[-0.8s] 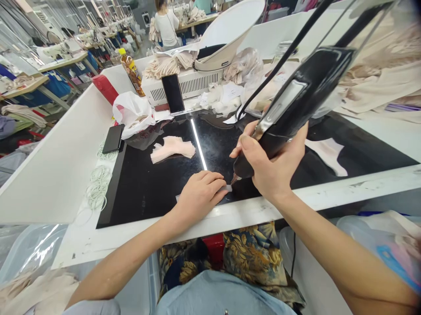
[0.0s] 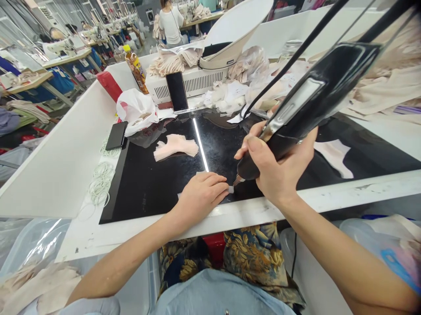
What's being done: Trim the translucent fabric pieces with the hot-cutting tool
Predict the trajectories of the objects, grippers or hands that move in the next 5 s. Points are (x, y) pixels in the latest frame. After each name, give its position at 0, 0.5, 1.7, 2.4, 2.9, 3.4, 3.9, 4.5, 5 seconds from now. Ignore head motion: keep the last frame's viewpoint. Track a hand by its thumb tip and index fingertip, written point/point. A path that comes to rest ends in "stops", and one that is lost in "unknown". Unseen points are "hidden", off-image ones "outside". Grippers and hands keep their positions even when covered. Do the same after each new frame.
black hot-cutting tool: (308, 109) (318, 109) (301, 110) (211, 129) (200, 137) (202, 145) (199, 146) (191, 148) (195, 152)
translucent fabric piece: (227, 189) (226, 189) (206, 185) (201, 187) (198, 194) (197, 198) stops
left hand: (229, 192)/(229, 189) (227, 195)/(229, 190) (197, 197)/(198, 184) (186, 202)/(186, 196) (186, 203)/(187, 203) (184, 207)/(187, 205) (185, 215)/(189, 207) (185, 216)/(190, 207) (181, 214)/(183, 209)
right hand: (243, 141)/(277, 119) (247, 143)/(279, 127) (247, 143)/(279, 120) (183, 155)/(199, 128) (169, 161)/(189, 143) (172, 170)/(189, 151) (169, 170)/(190, 153) (164, 170)/(179, 146) (170, 175)/(184, 148)

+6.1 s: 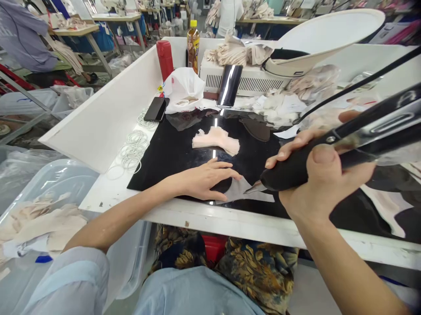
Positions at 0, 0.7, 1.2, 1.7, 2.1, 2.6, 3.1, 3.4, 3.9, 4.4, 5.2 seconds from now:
black hot-cutting tool: (352, 144) (336, 129) (344, 122) (349, 125) (342, 129) (339, 142) (342, 144) (367, 137) (382, 120) (356, 119) (349, 128)
translucent fabric piece: (239, 189) (243, 188) (242, 186) (243, 187) (242, 190) (235, 190) (237, 185) (239, 182) (233, 177) (232, 179) (231, 181)
left hand: (228, 199)/(244, 182) (232, 207)/(243, 180) (232, 211)/(243, 177) (232, 213)/(242, 177) (232, 212)/(243, 176) (230, 212)/(244, 173) (229, 206)/(241, 180) (223, 185)/(220, 187) (228, 169)/(229, 162) (237, 202)/(244, 176) (237, 204)/(242, 177)
right hand: (307, 146)/(342, 121) (288, 136)/(321, 118) (280, 137)/(317, 120) (282, 141)/(315, 123) (276, 148)/(306, 127) (273, 160)/(297, 144) (285, 156)/(316, 138) (313, 140)/(347, 126) (305, 136)/(340, 127) (283, 136)/(316, 126) (281, 142)/(309, 135)

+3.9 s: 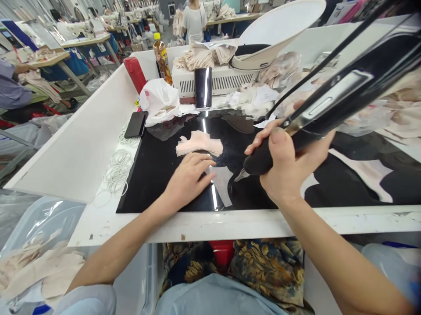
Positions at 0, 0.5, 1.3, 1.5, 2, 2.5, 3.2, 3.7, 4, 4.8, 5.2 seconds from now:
black hot-cutting tool: (329, 107) (311, 107) (306, 118) (320, 119) (326, 124) (323, 132) (353, 116) (329, 124) (328, 125) (329, 119) (322, 122)
translucent fabric piece: (222, 179) (222, 181) (221, 183) (222, 183) (222, 184) (223, 185) (229, 188) (228, 187) (228, 187) (230, 180) (229, 180)
left hand: (214, 173)/(215, 165) (231, 203)/(232, 175) (231, 206)/(231, 177) (230, 206)/(231, 176) (231, 207)/(232, 176) (230, 207)/(233, 176) (221, 187)/(225, 188) (224, 196)/(229, 192) (224, 195)/(229, 192) (225, 202)/(234, 193) (225, 202)/(233, 194)
right hand: (269, 132)/(298, 118) (252, 134)/(280, 118) (251, 141)/(275, 129) (255, 148)/(285, 125) (260, 155)/(290, 134) (260, 160)/(290, 134) (301, 136)/(337, 118) (265, 156)/(295, 135) (263, 157)/(298, 138) (265, 148)/(304, 129) (261, 151)/(293, 133)

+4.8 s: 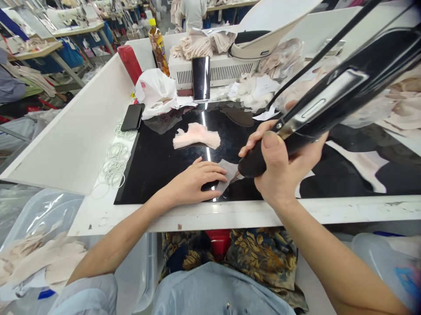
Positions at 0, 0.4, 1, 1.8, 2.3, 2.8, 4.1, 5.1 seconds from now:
black hot-cutting tool: (324, 103) (316, 107) (313, 120) (367, 94) (349, 102) (367, 96) (363, 102) (384, 97)
translucent fabric piece: (226, 172) (226, 172) (224, 174) (230, 177) (229, 177) (231, 177) stops
left hand: (221, 193)/(230, 185) (221, 193)/(230, 185) (220, 197)/(229, 186) (228, 202)/(235, 185) (227, 203)/(235, 187) (227, 203)/(234, 187) (225, 202)/(233, 187) (224, 201)/(233, 187)
right hand: (259, 137)/(299, 116) (255, 139)/(287, 121) (250, 152)/(280, 125) (284, 126)/(320, 111) (275, 131)/(310, 115) (284, 129)/(326, 109) (284, 128)/(314, 115) (304, 122)/(336, 103)

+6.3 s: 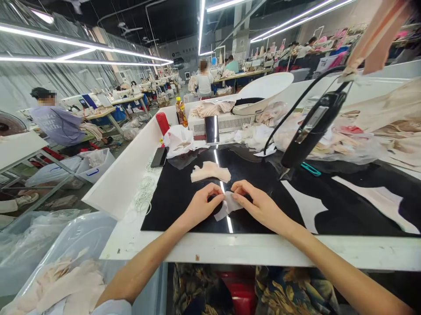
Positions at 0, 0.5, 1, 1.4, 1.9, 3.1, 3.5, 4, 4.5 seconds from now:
translucent fabric piece: (228, 204) (211, 172) (210, 169) hidden hidden hidden hidden hidden hidden
left hand: (224, 196)/(222, 197) (206, 169)/(205, 163) (206, 165)/(210, 160) (207, 165)/(211, 160) (267, 212)/(270, 212) (305, 226)/(307, 226) (307, 226)/(306, 224) (303, 221)/(305, 226) (301, 222)/(304, 226)
right hand: (235, 194)/(232, 195) (217, 170)/(215, 172) (210, 172)/(211, 165) (225, 200)/(223, 200) (319, 224)/(312, 221) (318, 226)/(311, 225) (322, 223)/(312, 223) (319, 224)/(314, 222) (313, 225)/(307, 223)

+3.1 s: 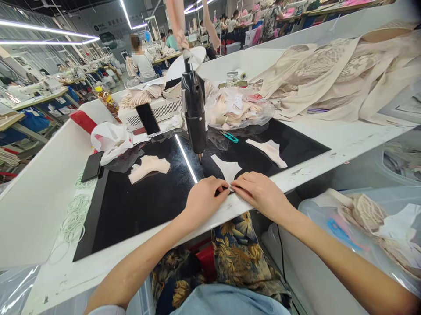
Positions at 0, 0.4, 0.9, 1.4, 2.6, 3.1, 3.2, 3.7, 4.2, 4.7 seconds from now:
translucent fabric piece: (228, 169) (228, 170) (227, 171) (227, 171) (226, 171) (228, 170) (230, 170) (229, 154) (237, 107) (238, 160)
left hand: (226, 191)/(229, 189) (227, 190)/(229, 189) (224, 188)/(227, 190) (223, 189)/(226, 191) (222, 190)/(224, 192) (222, 190)/(226, 194) (224, 191)/(227, 196) (225, 192)/(229, 199) (226, 192)/(230, 192) (214, 173)/(216, 181)
right hand: (234, 188)/(232, 187) (235, 184)/(232, 186) (233, 186)/(232, 185) (231, 188)/(229, 188) (233, 184)/(230, 187) (232, 160)/(233, 165) (231, 156)/(232, 162) (227, 129)/(226, 130) (232, 103)/(230, 106) (258, 123)/(252, 135)

